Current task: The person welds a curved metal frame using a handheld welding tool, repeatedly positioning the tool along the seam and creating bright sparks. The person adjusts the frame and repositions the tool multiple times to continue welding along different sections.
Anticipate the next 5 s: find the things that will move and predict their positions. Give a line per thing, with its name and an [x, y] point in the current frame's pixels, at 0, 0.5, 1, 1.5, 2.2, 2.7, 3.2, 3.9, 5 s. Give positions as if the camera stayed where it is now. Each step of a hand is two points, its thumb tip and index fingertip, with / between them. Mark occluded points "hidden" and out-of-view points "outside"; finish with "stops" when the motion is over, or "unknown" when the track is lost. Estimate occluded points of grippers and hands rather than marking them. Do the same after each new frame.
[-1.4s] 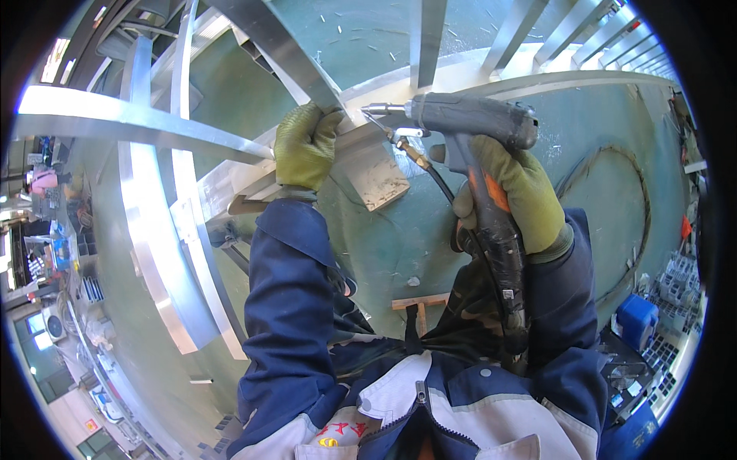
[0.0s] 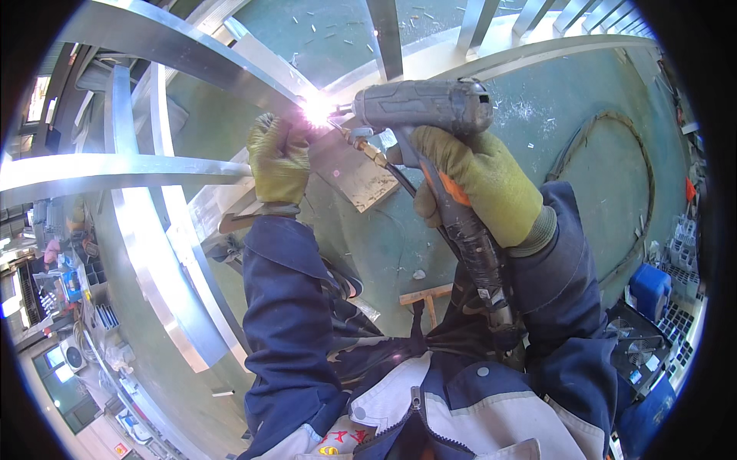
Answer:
grey and orange handheld welding gun: [426, 117] [425, 120] [429, 130] [450, 143] [358, 162] [312, 145] [294, 155] [294, 151] [361, 169]
left hand: [300, 129]/[299, 117] [302, 128]/[302, 119] [301, 131]/[301, 122] [306, 126]/[299, 114] [489, 407]/[514, 403] [476, 414]/[515, 400] [456, 417]/[502, 406] [460, 419]/[505, 406] [466, 433]/[499, 420]
right hand: [422, 133]/[400, 141] [417, 138]/[397, 142] [422, 161]/[399, 149] [463, 173]/[442, 169] [291, 248]/[306, 203] [268, 206]/[299, 160] [261, 205]/[287, 160] [265, 207]/[296, 163] [309, 231]/[333, 180]

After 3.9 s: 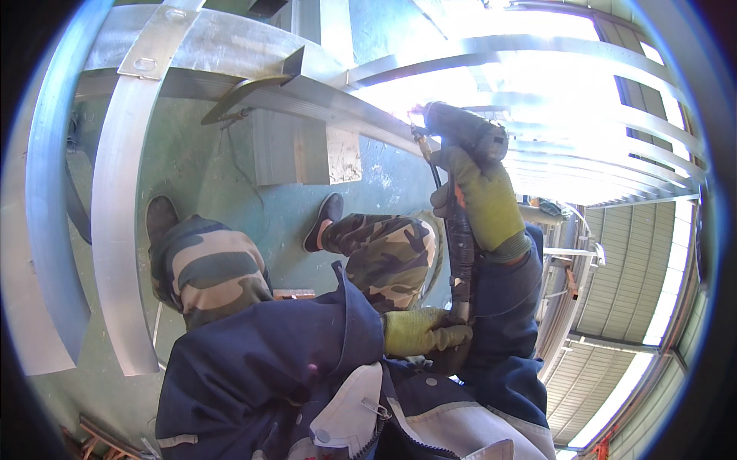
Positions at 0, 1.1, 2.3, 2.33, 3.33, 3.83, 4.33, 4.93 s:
grey and orange handheld welding gun: [463, 140] [484, 181] [406, 201] [406, 202] [404, 202] [445, 212] [488, 186] [481, 178]
left hand: [461, 344]/[464, 339] [454, 363]/[447, 362] [420, 132]/[431, 107] [420, 131]/[428, 108] [416, 123]/[418, 117] [415, 123]/[414, 117] stops
right hand: [450, 151]/[441, 139] [485, 193]/[471, 173] [406, 210]/[391, 208] [407, 210]/[392, 208] [408, 210]/[392, 210] [450, 222]/[436, 213] [498, 194]/[476, 187] [489, 187]/[467, 182]

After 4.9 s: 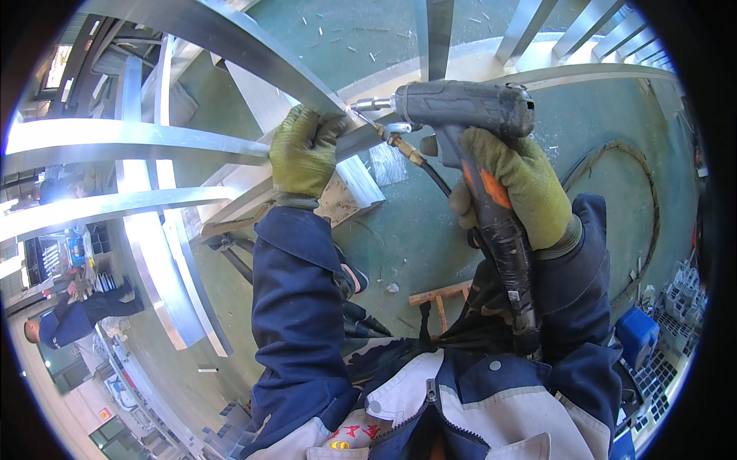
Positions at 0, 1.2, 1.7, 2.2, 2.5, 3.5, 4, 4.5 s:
grey and orange handheld welding gun: [463, 120] [458, 124] [457, 126] [460, 131] [463, 137] [439, 207] [291, 126] [271, 145]
left hand: [337, 121]/[335, 111] [335, 121]/[332, 114] [332, 124]/[332, 111] [332, 125]/[332, 115] [331, 127]/[330, 116] [484, 343]/[510, 320] [495, 443]/[530, 436] outside/[512, 453]
right hand: [479, 133]/[450, 144] [465, 140]/[437, 139] [460, 142]/[434, 144] [464, 148]/[438, 151] [463, 156]/[440, 154] [437, 249]/[427, 205] [233, 205]/[289, 162] [242, 188]/[283, 149]

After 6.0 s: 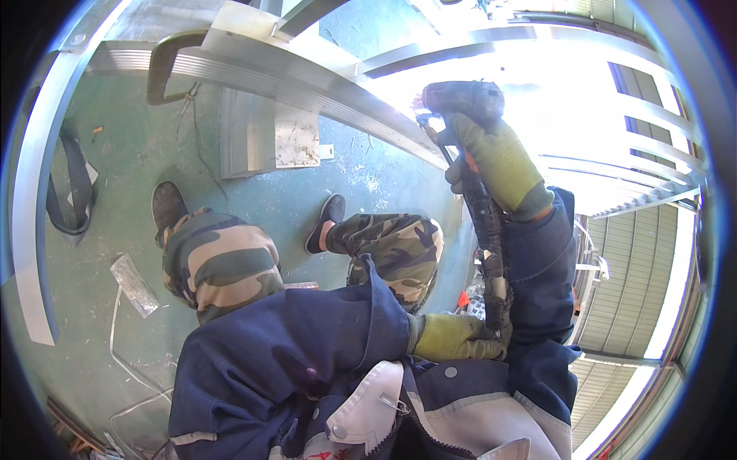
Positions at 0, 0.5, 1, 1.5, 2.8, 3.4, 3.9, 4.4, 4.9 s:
grey and orange handheld welding gun: [462, 109] [464, 114] [485, 143] [442, 209] [404, 198] [474, 206] [489, 184] [482, 180] [483, 178]
left hand: [493, 358]/[490, 351] [472, 358]/[500, 358] [466, 374]/[467, 370] [425, 303]/[421, 299] [419, 120]/[416, 115] stops
right hand: [443, 124]/[434, 110] [450, 127]/[437, 116] [487, 151]/[466, 148] [443, 216]/[428, 207] [408, 205]/[393, 204] [480, 215]/[464, 204] [499, 195]/[477, 183] [490, 190]/[470, 181] [489, 187]/[471, 179]

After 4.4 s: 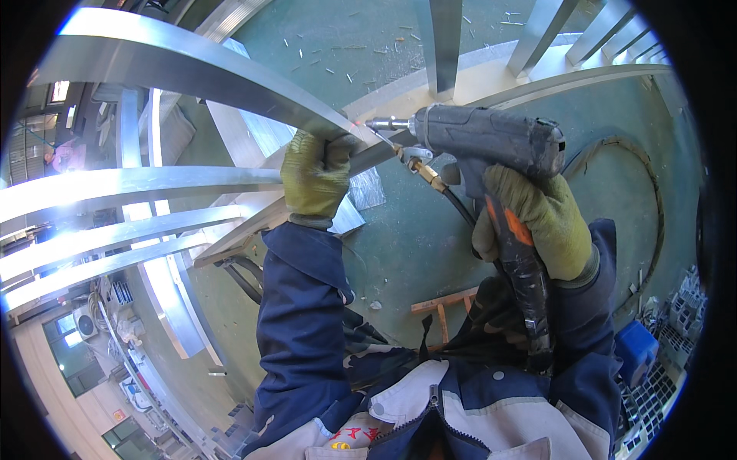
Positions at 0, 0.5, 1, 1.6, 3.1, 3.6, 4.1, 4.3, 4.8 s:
grey and orange handheld welding gun: [484, 149] [475, 149] [472, 150] [471, 152] [481, 180] [491, 225] [407, 173] [371, 173] [347, 173]
left hand: [343, 137]/[341, 132] [346, 137]/[342, 135] [346, 137]/[343, 134] [348, 137]/[341, 134] [351, 138]/[345, 129] [383, 221]/[395, 204] [488, 432]/[520, 422] [473, 445]/[502, 430] [461, 448]/[486, 428]
right hand: [503, 169]/[471, 164] [485, 171]/[459, 166] [479, 173]/[456, 171] [474, 172]/[451, 171] [478, 208]/[462, 180] [490, 264]/[476, 221] [327, 256]/[352, 222] [313, 232]/[343, 200] [306, 225]/[341, 199]

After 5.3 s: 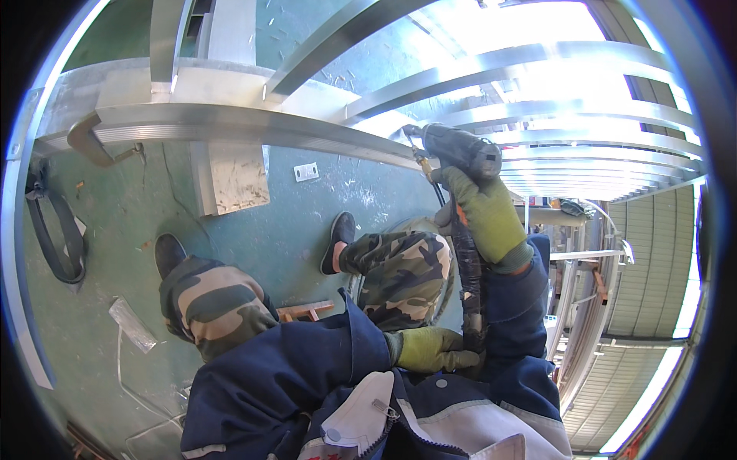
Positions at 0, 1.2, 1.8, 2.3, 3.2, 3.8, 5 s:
grey and orange handheld welding gun: [459, 159] [459, 167] [475, 187] [422, 225] [383, 209] [388, 209] [496, 200]
left hand: [472, 361]/[452, 364] [477, 370]/[454, 370] [464, 381]/[455, 376] [429, 365]/[421, 362] [433, 156]/[434, 130] [428, 141]/[418, 135] [424, 141]/[422, 137]
right hand: [445, 172]/[436, 172] [440, 182]/[436, 171] [467, 204]/[461, 177] [423, 233]/[409, 227] [385, 217]/[372, 211] [392, 218]/[379, 212] [509, 208]/[486, 204]

